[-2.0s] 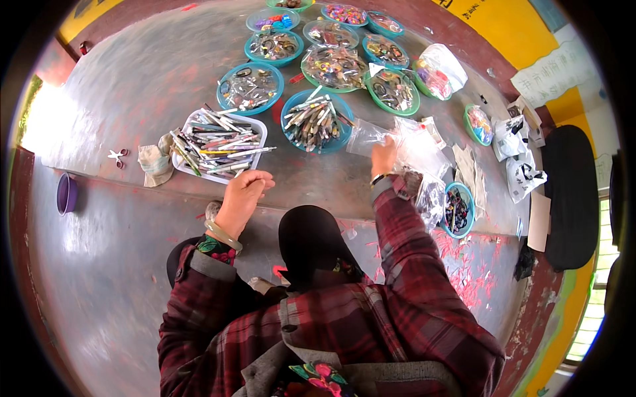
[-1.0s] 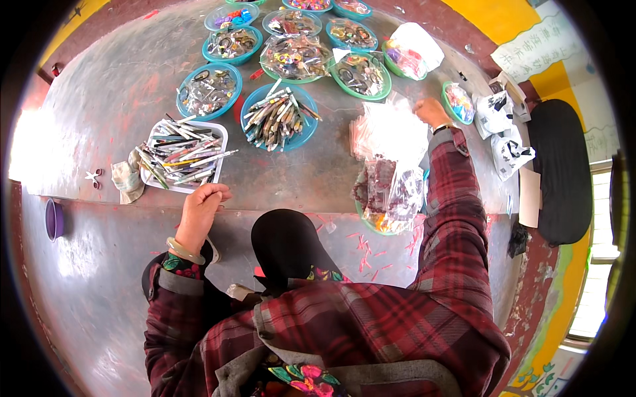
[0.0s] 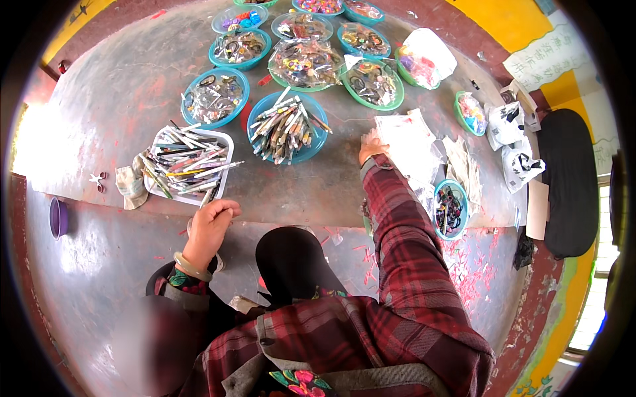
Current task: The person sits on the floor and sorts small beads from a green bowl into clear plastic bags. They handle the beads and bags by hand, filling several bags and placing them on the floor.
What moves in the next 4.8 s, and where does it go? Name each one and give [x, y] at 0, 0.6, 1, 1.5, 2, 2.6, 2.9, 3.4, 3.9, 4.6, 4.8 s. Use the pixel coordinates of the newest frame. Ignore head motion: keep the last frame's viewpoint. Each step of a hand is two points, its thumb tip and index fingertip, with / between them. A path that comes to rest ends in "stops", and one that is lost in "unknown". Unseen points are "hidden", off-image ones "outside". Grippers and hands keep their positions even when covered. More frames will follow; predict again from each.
stack of empty plastic bags: [405, 142] [419, 143] [408, 150] [414, 151] stops
green plastic bowl: [370, 217] [370, 217] [370, 217] [370, 217] [402, 232] [384, 230] [364, 222] [332, 197] stops
bagged dark bead bracelet: hidden hidden hidden [413, 201] [410, 200] [400, 205] [380, 196] [346, 175] [347, 184] stops
left hand: [229, 211]/[237, 208] [229, 210]/[238, 208] [240, 191]/[248, 187] [238, 199]/[244, 197] [204, 231]/[212, 225] [209, 235]/[217, 229] [213, 234]/[221, 228] [224, 231]/[228, 225] [226, 232]/[230, 227] [229, 235]/[234, 231] [247, 235]/[251, 229]
right hand: [368, 146]/[370, 135] [383, 152]/[387, 150] [402, 129]/[405, 125] [423, 242]/[421, 239] [399, 231]/[399, 231] [390, 240]/[389, 239] [374, 235]/[372, 233] [352, 219]/[348, 217] [366, 227]/[364, 228] [357, 179]/[378, 169] [360, 183]/[367, 177]

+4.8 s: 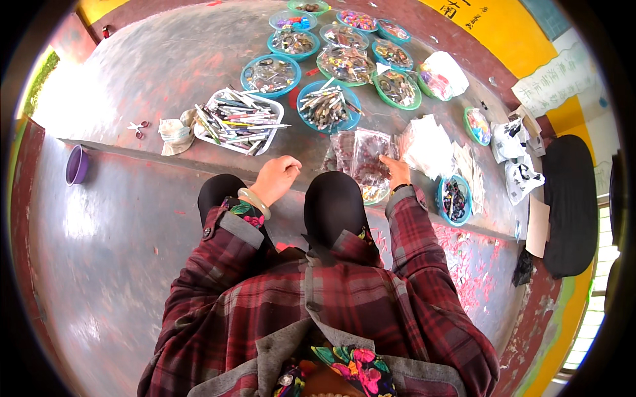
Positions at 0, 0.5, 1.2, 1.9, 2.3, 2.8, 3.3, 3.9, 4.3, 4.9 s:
bagged dark bead bracelet: [371, 156] [378, 161] [410, 189] [421, 179] [421, 179] [421, 179] [421, 179] [421, 179] hidden hidden
bunch of bagged dark red bracelets: hidden hidden [374, 160] [374, 160] [373, 162] [373, 163] [366, 162] [375, 164] [416, 177] [410, 187]
left hand: [294, 167]/[297, 166] [315, 167]/[317, 168] [308, 168]/[309, 168] [308, 167]/[310, 168] [308, 165]/[309, 165] [310, 164]/[311, 166] [321, 160]/[322, 162] [345, 163]/[349, 157] [344, 161]/[342, 160] [342, 164]/[338, 166]
right hand: [382, 157]/[387, 157] [393, 162]/[392, 160] [422, 189]/[420, 188] [387, 165]/[394, 163] [381, 160]/[383, 162] [379, 158]/[382, 157] [375, 152]/[376, 151] [387, 159]/[386, 156] [432, 182]/[431, 179] [421, 193]/[420, 191]

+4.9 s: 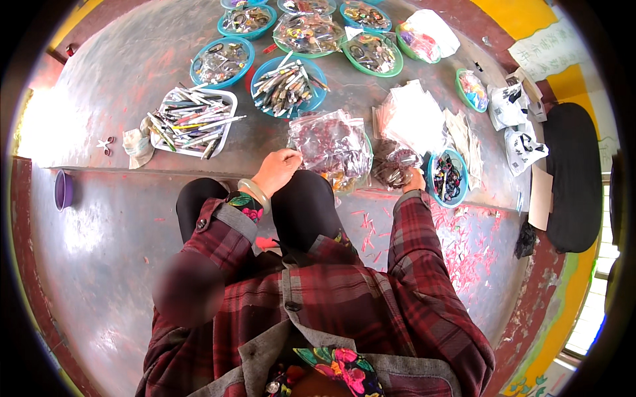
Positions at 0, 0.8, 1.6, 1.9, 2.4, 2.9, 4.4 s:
bunch of bagged dark and amber bracelets: [330, 145] [323, 143] [325, 153] [342, 158] [402, 165] [393, 161] [377, 193]
right hand: [408, 169]/[407, 166] [351, 141]/[362, 139] [362, 145]/[362, 134] [385, 148]/[385, 142] [434, 160]/[433, 153] [414, 162]/[414, 159] [351, 137]/[354, 142]

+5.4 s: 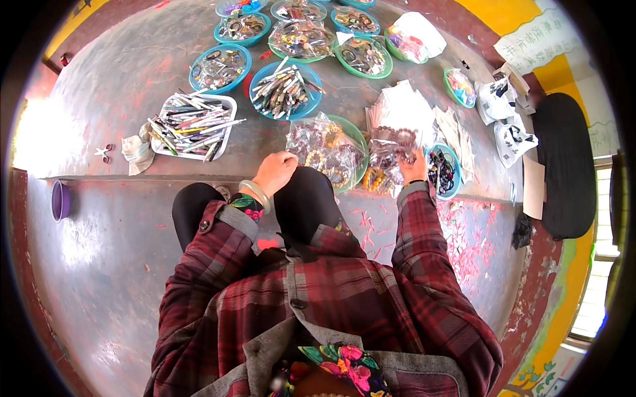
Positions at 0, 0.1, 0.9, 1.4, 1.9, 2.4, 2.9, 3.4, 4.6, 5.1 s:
bagged tan bead bracelets: [327, 164] [327, 164] [327, 164] [327, 164] [327, 164] [324, 167] [331, 165] [337, 164] [392, 148] [393, 146]
left hand: [293, 158]/[294, 162] [293, 158]/[294, 161] [289, 160]/[289, 163] [290, 164]/[292, 164] [291, 161]/[292, 161] [270, 149]/[272, 147] [277, 153]/[279, 151] [279, 155]/[280, 153] [277, 159]/[278, 157] [160, 173]/[160, 163]
right hand: [413, 149]/[412, 147] [411, 157]/[411, 157] [380, 192]/[376, 194] [367, 173]/[365, 172] [372, 173]/[368, 173] [345, 173]/[352, 175] [356, 154]/[360, 151] [358, 158]/[358, 156] [416, 161]/[416, 161] [325, 158]/[328, 157]

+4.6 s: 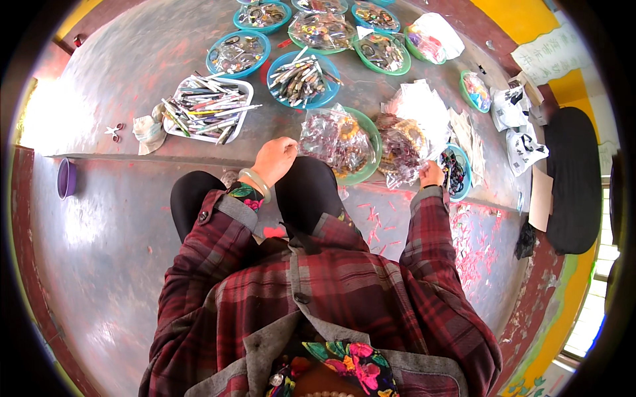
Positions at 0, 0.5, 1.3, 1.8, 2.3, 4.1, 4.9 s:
bunch of bagged brown and amber bracelets: [336, 141] [333, 141] [341, 147] [337, 146] [339, 148] [411, 152] [423, 168]
left hand: [292, 146]/[293, 145] [172, 150]/[174, 141] [162, 210]/[160, 200] [161, 211]/[158, 202] [164, 211]/[161, 200] stops
right hand: [428, 161]/[428, 161] [338, 149]/[341, 149] [358, 151]/[364, 151] [350, 147]/[365, 139] [350, 148]/[365, 142] [432, 132]/[438, 130] [362, 132]/[359, 137]

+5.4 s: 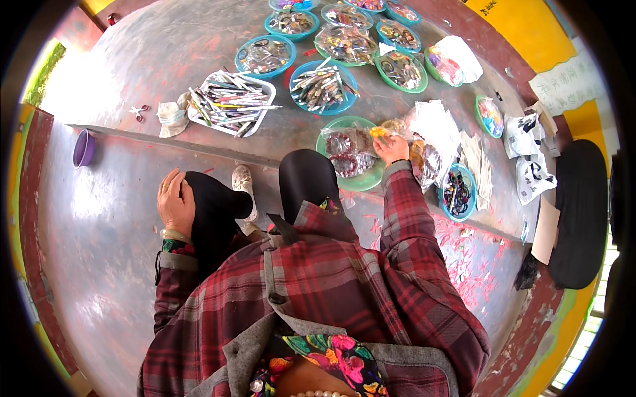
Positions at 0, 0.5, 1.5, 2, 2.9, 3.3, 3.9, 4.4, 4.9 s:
bag of yellow beads: [384, 133] [394, 126] [391, 129] [391, 129] [391, 129] [391, 129] hidden hidden hidden
bagged dark red bead bracelets: [345, 153] [345, 153] [336, 153] [342, 148] [341, 144] [349, 142] [394, 114] [401, 126] [397, 121]
right hand: [391, 138]/[386, 135] [403, 127]/[400, 126] [347, 171]/[352, 156] [349, 163]/[350, 143] [346, 162]/[343, 146] [362, 139]/[358, 138] [407, 115]/[402, 113] [411, 133]/[413, 123] [376, 149]/[377, 149]

